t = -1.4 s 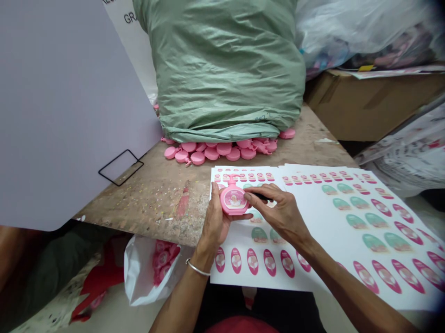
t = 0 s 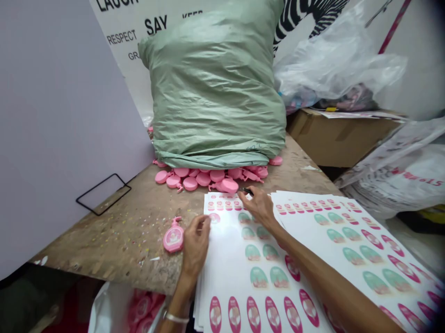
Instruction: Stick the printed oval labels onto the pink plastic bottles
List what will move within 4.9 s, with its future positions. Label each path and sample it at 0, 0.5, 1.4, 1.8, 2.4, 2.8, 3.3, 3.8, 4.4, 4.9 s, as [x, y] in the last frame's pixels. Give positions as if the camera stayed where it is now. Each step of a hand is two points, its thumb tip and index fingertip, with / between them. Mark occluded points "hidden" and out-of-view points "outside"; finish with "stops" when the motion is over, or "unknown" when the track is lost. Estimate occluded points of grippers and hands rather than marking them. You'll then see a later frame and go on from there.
pink plastic pump bottle: hidden [217, 194] [203, 231] [204, 234] [204, 234] [206, 240] [207, 241] [208, 241] [227, 257] [227, 256]
small black blade tool: [249, 192] [230, 193] [225, 213] [225, 215] [226, 217] hidden hidden hidden [254, 252] [255, 253]
round pink printed label: [214, 218] [214, 218] [214, 218] [214, 218] [214, 218] [213, 217] [215, 215] [218, 211] [227, 262] [228, 263]
left hand: [208, 219]/[210, 218] [217, 196]/[213, 185] [207, 220]/[206, 218] [206, 221]/[207, 219] [206, 222]/[207, 219] [209, 228]/[211, 225] [209, 231]/[213, 228] [202, 228]/[212, 225] [209, 238]/[227, 233] [208, 238]/[228, 232]
right hand: [237, 192]/[243, 190] [224, 193]/[226, 196] [225, 214]/[224, 215] [226, 215]/[226, 218] [225, 216]/[227, 219] [222, 215]/[226, 215] [216, 215]/[221, 214] [227, 206]/[225, 205] [241, 254]/[235, 242] [239, 256]/[235, 242]

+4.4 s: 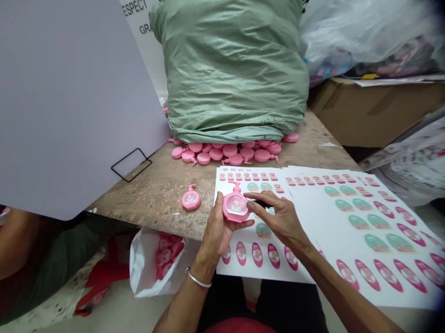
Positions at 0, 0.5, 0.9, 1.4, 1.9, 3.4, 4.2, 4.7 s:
pink plastic pump bottle: [236, 207] [236, 207] [236, 207] [236, 206] [236, 206] [225, 211] [261, 230] [253, 219]
small black blade tool: [260, 203] [260, 203] [262, 203] [262, 203] [262, 203] [244, 202] [288, 224] [278, 214]
round pink printed label: [236, 204] [237, 206] [236, 204] [236, 203] [236, 205] [224, 209] [268, 233] [258, 220]
left hand: [222, 192]/[237, 191] [221, 192]/[238, 191] [221, 191]/[237, 191] [222, 191]/[239, 190] [222, 191]/[240, 191] [213, 197]/[226, 196] [251, 210]/[262, 212] [241, 202]/[253, 208]
right hand: [248, 203]/[243, 196] [246, 204]/[243, 196] [248, 203]/[245, 194] [247, 203]/[244, 195] [246, 204]/[244, 195] [240, 201]/[239, 199] [272, 222]/[278, 223] [279, 213]/[273, 204]

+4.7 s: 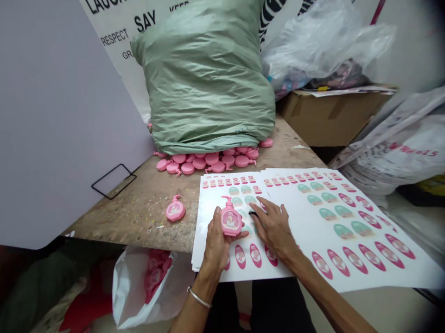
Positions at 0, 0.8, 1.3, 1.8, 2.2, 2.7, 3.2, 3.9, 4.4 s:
small black blade tool: [254, 214] [243, 218] [250, 226] stops
round pink printed label: [231, 220] [230, 220] [229, 220] [231, 222] [233, 224] [243, 208] [252, 202] [236, 224] [235, 225]
right hand: [256, 213]/[250, 205] [235, 214]/[231, 209] [237, 215]/[237, 218] [236, 220]/[240, 225] [237, 217]/[246, 222] [244, 204]/[251, 208] [257, 198]/[263, 202] [239, 222]/[245, 223] [237, 223]/[243, 224]

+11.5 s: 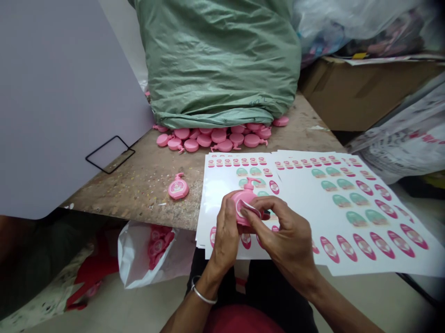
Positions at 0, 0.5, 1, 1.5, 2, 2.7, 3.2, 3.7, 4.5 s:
pink plastic pump bottle: hidden [234, 204] [236, 210] [179, 186] [174, 187] stops
pink plastic pump bottle: hidden hidden hidden hidden hidden [182, 149] [184, 196] [215, 204] [221, 200]
small black blade tool: [266, 214] [266, 214] [253, 210] [245, 208] [257, 200] [276, 189] hidden hidden hidden
white sheet of printed labels: [245, 203] [245, 203] [245, 203] [245, 203] [245, 203] [245, 203] [248, 201] [310, 197] [337, 204]
round pink printed label: [248, 209] [236, 204] [238, 211] [178, 185] [174, 185] stops
right hand: [252, 208]/[254, 212] [278, 198]/[293, 171] [239, 188]/[241, 180] [246, 207]/[247, 210] unknown

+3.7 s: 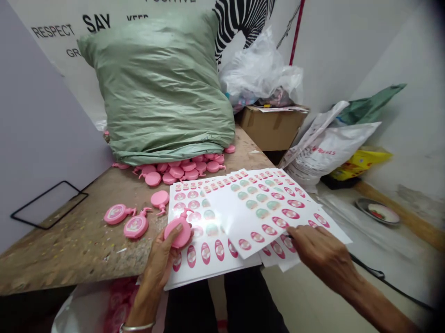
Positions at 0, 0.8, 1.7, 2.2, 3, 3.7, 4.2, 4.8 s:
pink plastic pump bottle: [178, 233] [184, 228] [167, 222] [180, 232] [178, 231] [187, 234] stops
small black blade tool: hidden hidden [231, 207] [207, 221] [205, 224] [201, 226] stops
white sheet of printed labels: [254, 208] [271, 209] [271, 202] stops
round pink printed label: hidden hidden [196, 229] [196, 229] [194, 228] [182, 233] [182, 232] [183, 229]
left hand: [183, 224]/[182, 218] [190, 219]/[190, 216] [171, 215]/[173, 211] [183, 221]/[184, 220] [179, 221]/[182, 220] [171, 223]/[189, 218] [173, 223]/[189, 217] [176, 222]/[190, 216]
right hand: [293, 238]/[286, 235] [266, 207]/[266, 196] [231, 212]/[227, 212] [207, 221]/[208, 222] [202, 226]/[208, 227] [195, 227]/[192, 223] stops

